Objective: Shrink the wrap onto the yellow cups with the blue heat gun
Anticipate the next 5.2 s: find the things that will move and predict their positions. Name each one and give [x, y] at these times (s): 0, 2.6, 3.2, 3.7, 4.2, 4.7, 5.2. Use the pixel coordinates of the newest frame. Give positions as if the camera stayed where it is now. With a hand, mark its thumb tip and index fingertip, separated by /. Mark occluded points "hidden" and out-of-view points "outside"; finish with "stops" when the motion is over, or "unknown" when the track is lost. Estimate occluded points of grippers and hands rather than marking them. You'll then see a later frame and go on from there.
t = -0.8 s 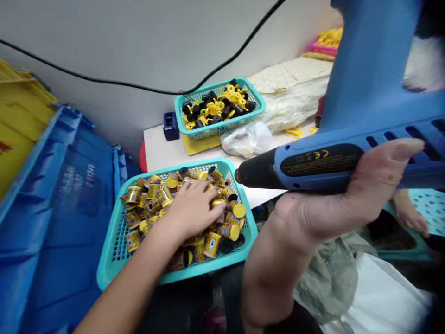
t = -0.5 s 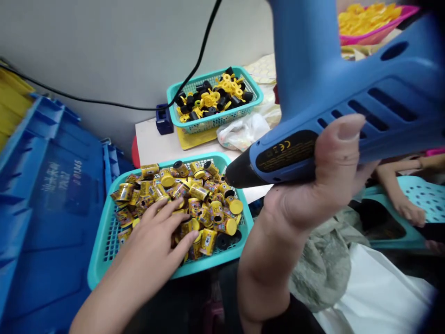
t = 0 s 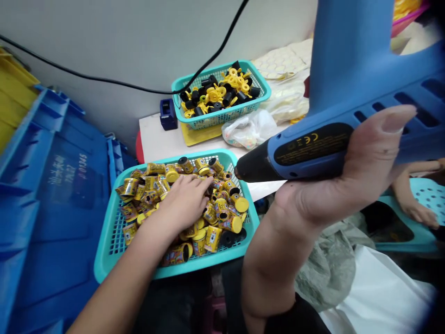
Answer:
blue heat gun: [351, 107] hidden hidden hidden [295, 110] [269, 117] [299, 113]
left hand: [205, 193]/[211, 178] [178, 230]/[183, 218] [173, 227]/[181, 212] [114, 212]/[118, 202] [120, 208]/[128, 194] [154, 207]/[161, 202] [87, 214]/[90, 206]

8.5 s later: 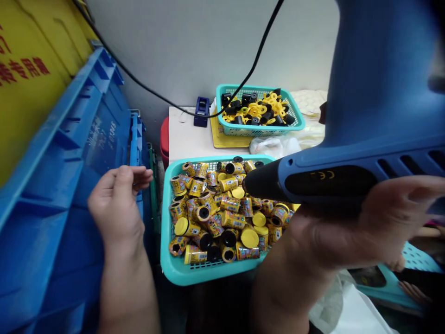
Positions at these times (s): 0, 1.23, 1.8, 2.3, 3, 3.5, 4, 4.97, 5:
blue heat gun: [375, 139] [348, 151] [358, 153] [397, 155] [391, 157] [378, 148] [363, 143] [342, 146] [337, 145]
teal basket of yellow cups: [233, 217] [233, 217] [233, 217] [212, 216] [190, 217] stops
left hand: [130, 168]/[141, 170] [181, 175]/[181, 170] [132, 173]/[127, 166] [156, 186]/[153, 191] [219, 188]/[217, 175] [221, 210]/[219, 196] [265, 280]/[262, 282] [263, 295]/[255, 298] [263, 297]/[255, 299]
right hand: [398, 178]/[424, 144] [379, 170]/[399, 123] [389, 186]/[398, 135] [420, 195]/outside [395, 177]/[411, 173] [403, 177]/[391, 156] [378, 175]/[437, 154] [387, 169]/[378, 130] [383, 168]/[374, 129]

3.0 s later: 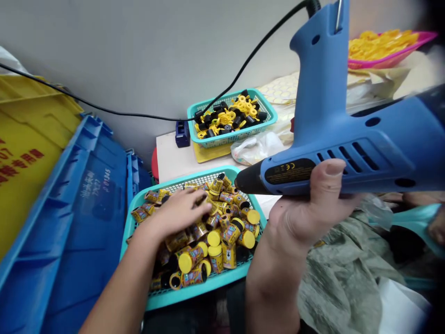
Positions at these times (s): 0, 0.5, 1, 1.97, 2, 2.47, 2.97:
blue heat gun: [332, 141] [311, 139] [291, 141] [279, 146] [275, 147] [338, 143] [345, 145]
left hand: [210, 203]/[209, 190] [214, 225]/[213, 211] [254, 293]/[253, 295] [259, 309]/[252, 314] [260, 311]/[253, 315] [234, 210]/[229, 203] unknown
right hand: [329, 165]/[365, 148] [317, 170]/[336, 139] [290, 175]/[361, 132] [302, 166]/[307, 122] [298, 166]/[304, 122] [353, 166]/[405, 141] [351, 164]/[386, 151]

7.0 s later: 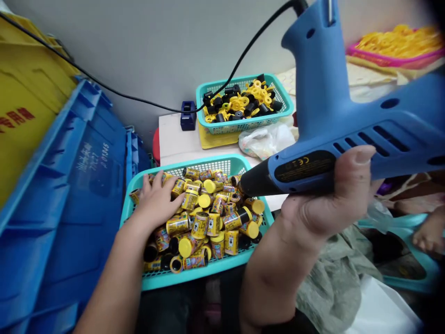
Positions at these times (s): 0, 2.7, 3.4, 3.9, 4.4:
left hand: [185, 191]/[175, 176] [188, 186]/[183, 181] [198, 222]/[210, 216] [121, 202]/[135, 206] [187, 188]/[196, 184]

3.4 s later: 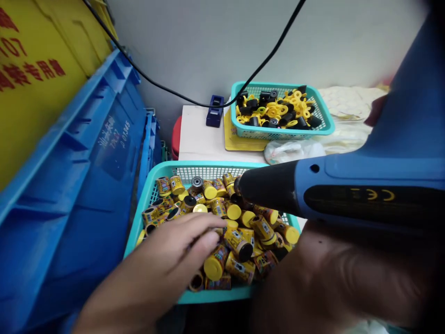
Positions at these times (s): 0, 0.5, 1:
left hand: [215, 229]/[228, 224] [134, 185]/[148, 193] [202, 186]/[212, 183]

